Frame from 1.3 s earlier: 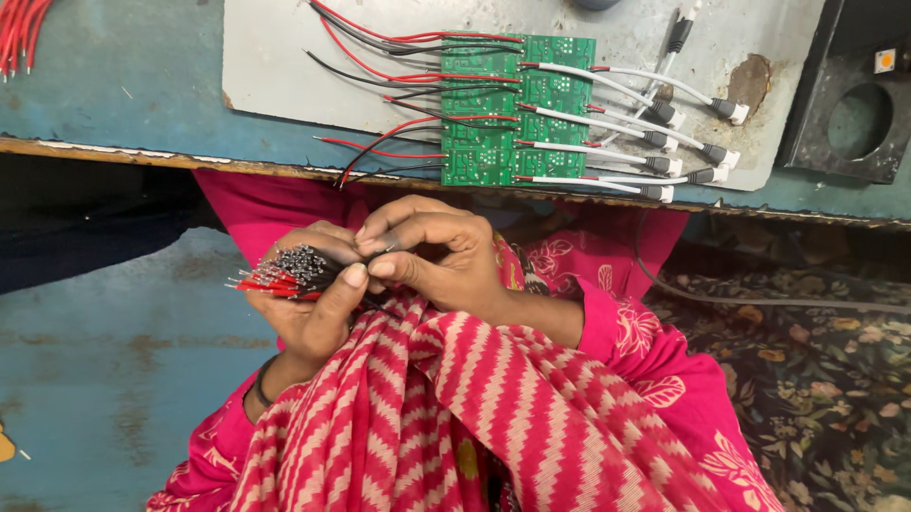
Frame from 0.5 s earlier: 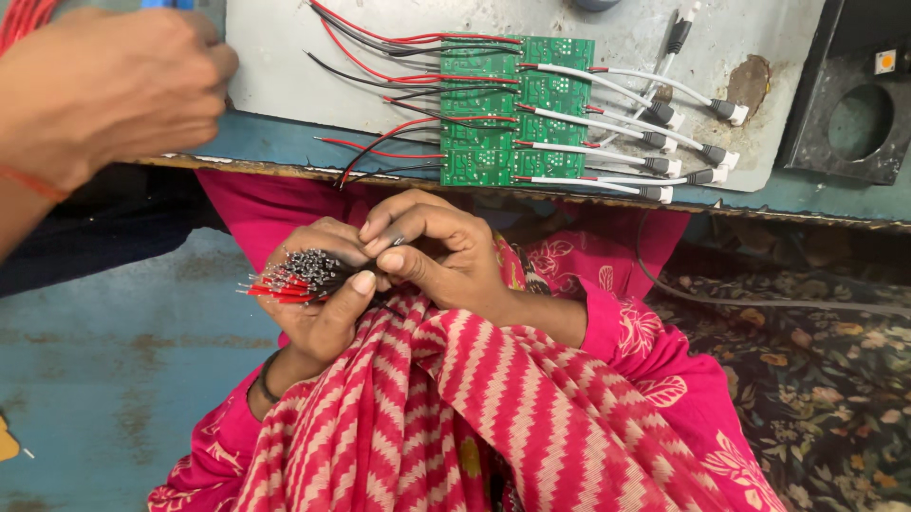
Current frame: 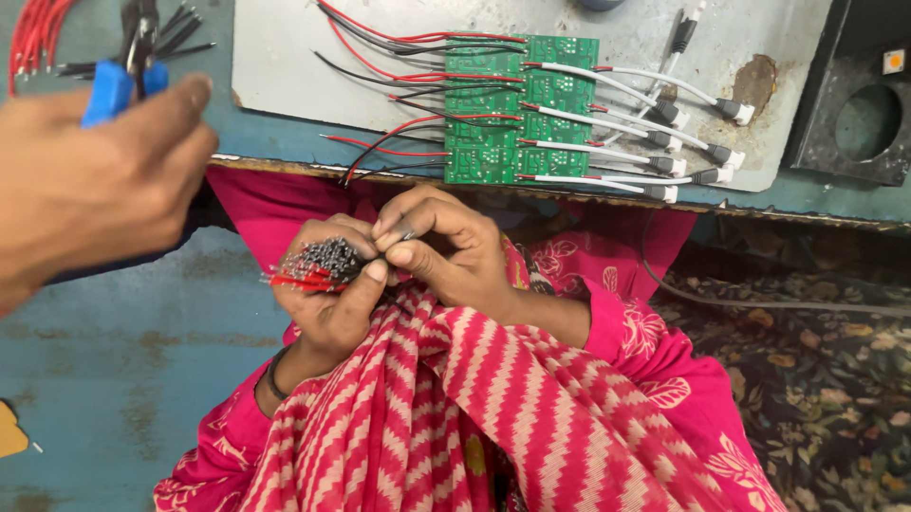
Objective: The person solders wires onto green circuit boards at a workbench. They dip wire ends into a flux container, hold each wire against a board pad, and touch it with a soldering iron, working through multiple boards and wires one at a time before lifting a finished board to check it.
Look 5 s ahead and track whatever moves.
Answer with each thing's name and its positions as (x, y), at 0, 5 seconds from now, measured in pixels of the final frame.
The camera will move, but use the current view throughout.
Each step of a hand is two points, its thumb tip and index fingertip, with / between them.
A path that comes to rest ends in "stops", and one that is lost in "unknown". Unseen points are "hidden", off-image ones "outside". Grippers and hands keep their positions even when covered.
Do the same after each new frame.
right hand: (391, 249)/(393, 247) (486, 52)/(512, 22)

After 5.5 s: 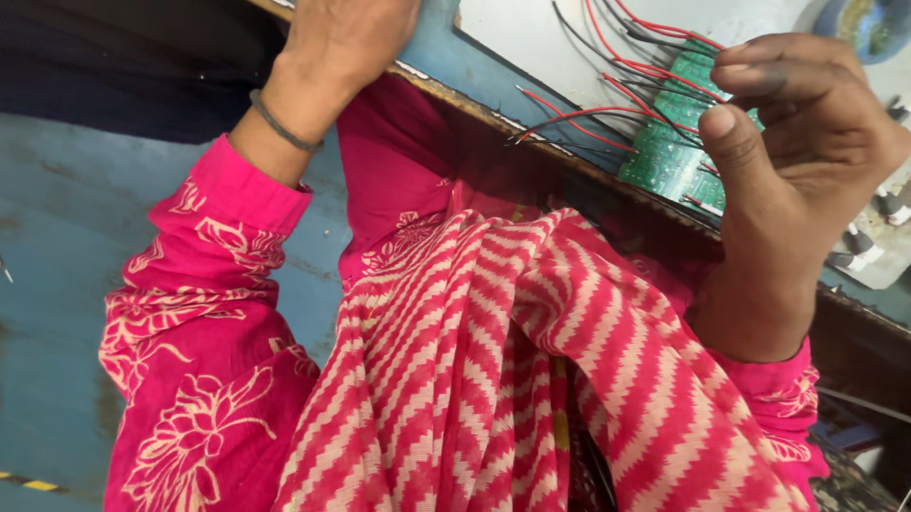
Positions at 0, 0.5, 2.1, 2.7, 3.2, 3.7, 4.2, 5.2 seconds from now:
pair of red and black wires: hidden hidden (640, 125) (677, 159) (667, 133) (716, 206) (702, 213) (704, 219)
round blue flux container: (864, 26) (864, 26) hidden outside outside (833, 239) (788, 234) (791, 232)
right hand: (711, 105)/(743, 89) (804, 209)/(818, 176) unknown

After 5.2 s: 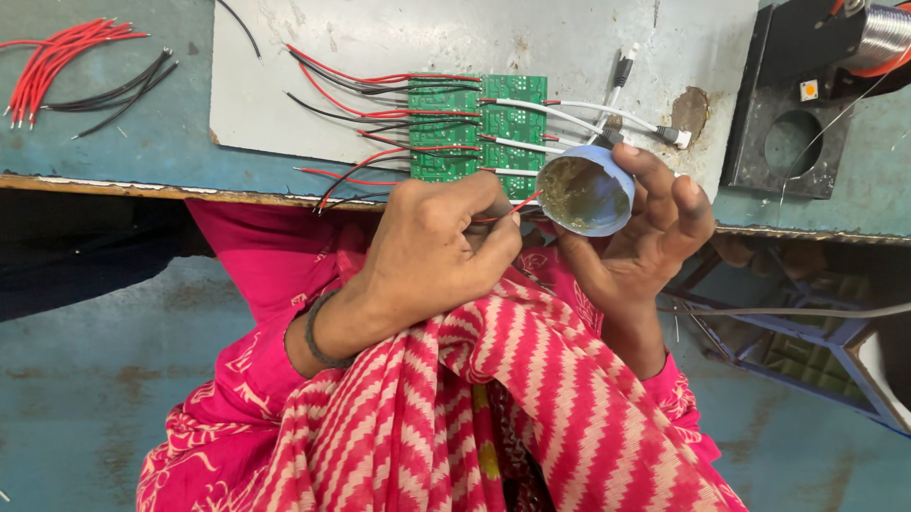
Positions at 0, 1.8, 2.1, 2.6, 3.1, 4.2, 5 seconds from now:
pair of red and black wires: (505, 212) (431, 185) (441, 193) (406, 210) (358, 178) (386, 153) (398, 181)
round blue flux container: (585, 192) hidden hidden hidden (589, 28) stops
blue-handled soldering iron: hidden hidden hidden outside (888, 238) (814, 262) (761, 248)
left hand: (512, 218)/(492, 220) (438, 202)/(429, 188) (445, 198)/(439, 185) (415, 207)/(410, 199) (362, 187)/(356, 178) (386, 154)/(379, 154) (409, 175)/(403, 173)

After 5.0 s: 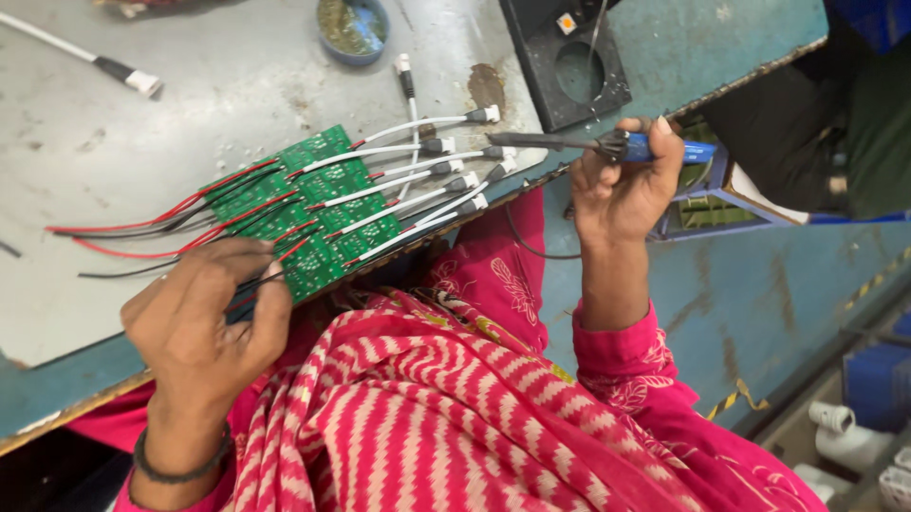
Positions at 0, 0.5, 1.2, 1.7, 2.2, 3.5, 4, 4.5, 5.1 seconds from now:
pair of red and black wires: (260, 277) (284, 255) (316, 242) (336, 249) (332, 246) (331, 247) (328, 259) (331, 250) (330, 250)
blue-handled soldering iron: (636, 148) (623, 136) (639, 127) (596, 159) (547, 187) (623, 154) (639, 93) (575, 45) (574, 37)
left hand: (269, 264)/(259, 267) (291, 248)/(282, 245) (333, 240)/(317, 234) (345, 250)/(331, 247) (341, 243)/(327, 240) (342, 243)/(325, 242) (341, 257)/(330, 252) (347, 244)/(334, 240) (350, 244)/(339, 238)
right hand: (666, 127)/(628, 128) (646, 113)/(624, 127) (669, 104)/(639, 124) (623, 133)/(603, 143) (565, 172)/(546, 169) (648, 135)/(644, 124) (663, 71)/(650, 71) (580, 29)/(576, 21) (580, 19)/(575, 11)

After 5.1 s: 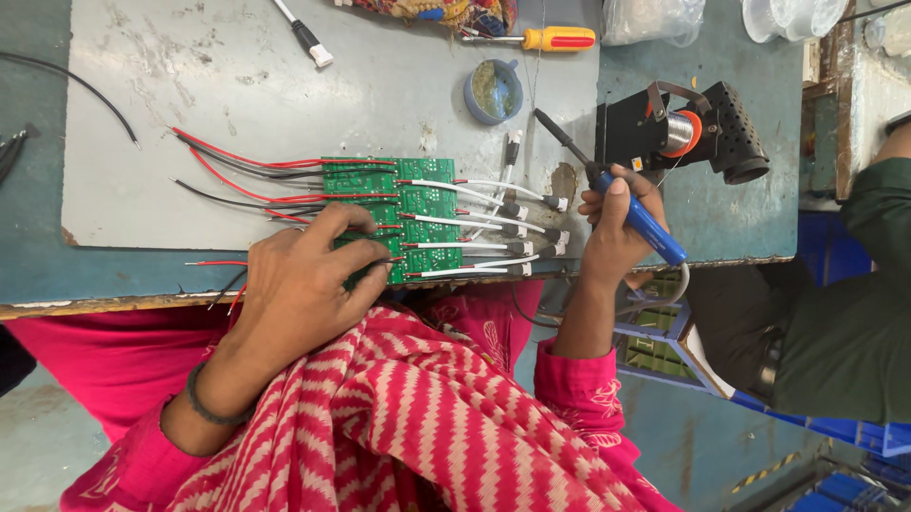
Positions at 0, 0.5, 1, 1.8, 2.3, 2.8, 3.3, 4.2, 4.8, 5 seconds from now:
pair of red and black wires: (367, 266) (366, 265) (369, 260) (380, 251) (381, 250) (384, 250) (382, 250) (376, 253) (355, 264) (354, 266)
blue-handled soldering iron: (611, 189) (608, 188) (642, 204) (569, 278) (566, 286) (562, 290) (569, 295) (583, 306) (600, 348) (607, 346)
left hand: (386, 268)/(379, 260) (384, 265)/(374, 259) (385, 264)/(368, 257) (389, 253)/(371, 249) (389, 251)/(371, 246) (389, 255)/(375, 246) (389, 255)/(373, 247) (386, 259)/(370, 247) (373, 270)/(362, 259) (372, 274)/(359, 265)
right hand: (620, 180)/(618, 172) (617, 180)/(616, 172) (666, 199)/(646, 187) (587, 273)/(573, 264) (582, 281)/(572, 270) (575, 286)/(568, 274) (582, 294)/(582, 275) (603, 304)/(599, 286) (624, 352)/(604, 334) (630, 352)/(611, 333)

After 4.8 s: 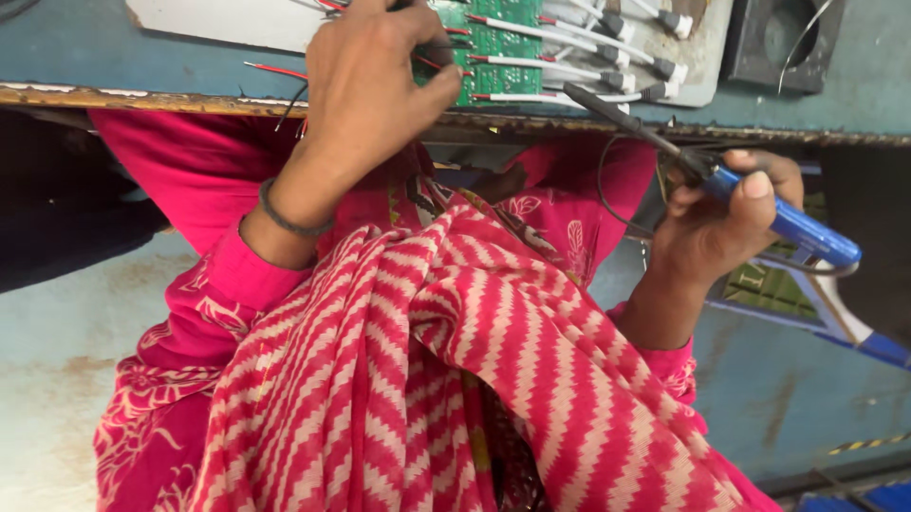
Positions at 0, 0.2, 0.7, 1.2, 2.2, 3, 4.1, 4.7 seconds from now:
pair of red and black wires: (427, 63) (426, 62) (430, 40) (423, 44) (430, 48) (428, 49) (444, 53) (447, 51)
blue-handled soldering iron: (729, 185) (739, 182) (742, 131) (722, 114) outside (847, 23) (748, 77) (720, 85)
left hand: (447, 73)/(435, 56) (446, 74)/(431, 60) (460, 58)/(446, 22) (444, 49)/(443, 30) (452, 59)/(433, 44) (450, 51)/(442, 36) (470, 50)/(453, 40) (468, 51)/(453, 34)
right hand: (767, 182)/(735, 170) (776, 182)/(746, 169) (785, 122)/(751, 117) (763, 105)/(730, 102) outside (894, 18)/outside (794, 56)/(748, 62) (764, 66)/(720, 70)

